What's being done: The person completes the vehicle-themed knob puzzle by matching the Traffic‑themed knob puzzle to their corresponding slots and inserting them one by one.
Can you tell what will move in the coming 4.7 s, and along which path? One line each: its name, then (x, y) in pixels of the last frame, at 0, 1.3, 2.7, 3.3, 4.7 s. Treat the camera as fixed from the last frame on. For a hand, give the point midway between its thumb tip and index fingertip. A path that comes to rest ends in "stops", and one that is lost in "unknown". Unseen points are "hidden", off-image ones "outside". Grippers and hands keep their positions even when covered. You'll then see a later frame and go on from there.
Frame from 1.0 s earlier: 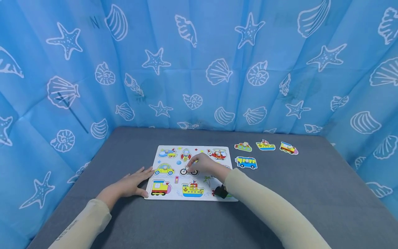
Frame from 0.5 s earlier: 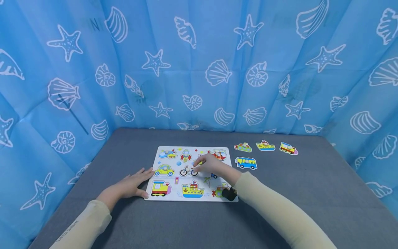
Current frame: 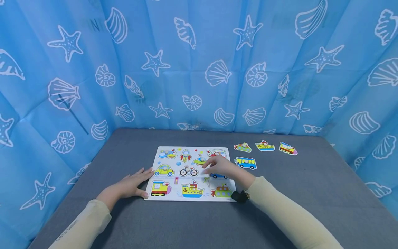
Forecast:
blue bus puzzle piece: (246, 163) (246, 163) (245, 163) (244, 164) (228, 169)
right hand: (207, 170) (238, 168) (249, 163) (248, 163) (231, 168)

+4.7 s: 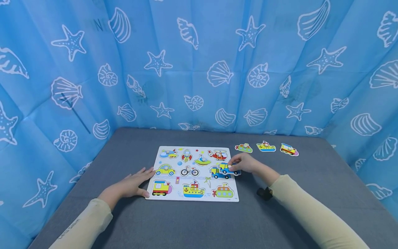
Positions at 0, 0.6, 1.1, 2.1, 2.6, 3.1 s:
blue bus puzzle piece: (229, 169) (222, 172) stops
right hand: (232, 168) (225, 171) (223, 172) (239, 162) (259, 157) (275, 153)

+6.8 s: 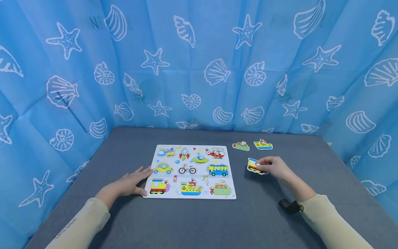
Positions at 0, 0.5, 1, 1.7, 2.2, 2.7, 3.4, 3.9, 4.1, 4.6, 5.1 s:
yellow and red train puzzle piece: (257, 167) (249, 170) (240, 172) (222, 179) (208, 179) (193, 181) (172, 184) (160, 186) stops
right hand: (260, 166) (252, 170) (243, 173) (224, 179) (209, 180) (195, 182) (174, 185) (165, 188) (162, 187) (161, 188) (172, 180)

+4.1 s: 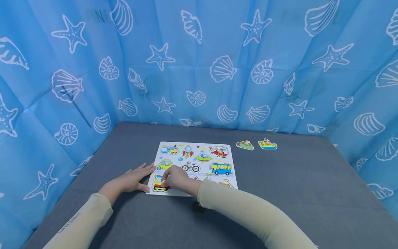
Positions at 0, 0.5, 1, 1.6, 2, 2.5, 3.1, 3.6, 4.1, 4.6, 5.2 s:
right hand: (165, 185) (164, 186) (176, 178) (207, 173) (221, 171) (236, 164) (258, 153) (270, 145) (274, 142) (272, 142) (271, 145)

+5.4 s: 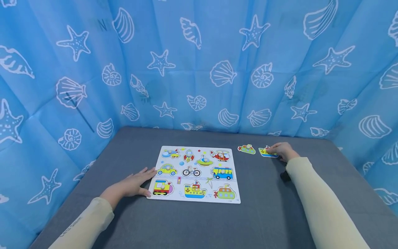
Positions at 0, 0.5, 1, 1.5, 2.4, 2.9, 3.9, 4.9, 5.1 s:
yellow and blue ship puzzle piece: (269, 152) (263, 156) (258, 161) (252, 166) (235, 173) (224, 177) (206, 187) (194, 190) (195, 190)
right hand: (271, 151) (265, 154) (261, 159) (254, 165) (239, 171) (229, 175) (209, 185) (198, 189) (200, 187)

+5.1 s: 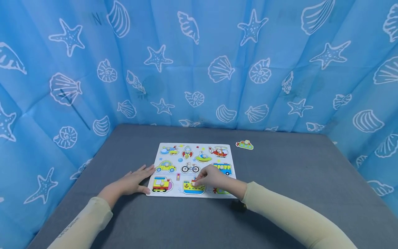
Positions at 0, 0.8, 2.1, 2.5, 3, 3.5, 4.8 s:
green submarine puzzle piece: (245, 145) (245, 145) (244, 145) (245, 145) (244, 145) (245, 146) (246, 156)
right hand: (199, 184) (226, 170) (251, 142) (251, 141) (250, 142) (249, 143) (250, 154)

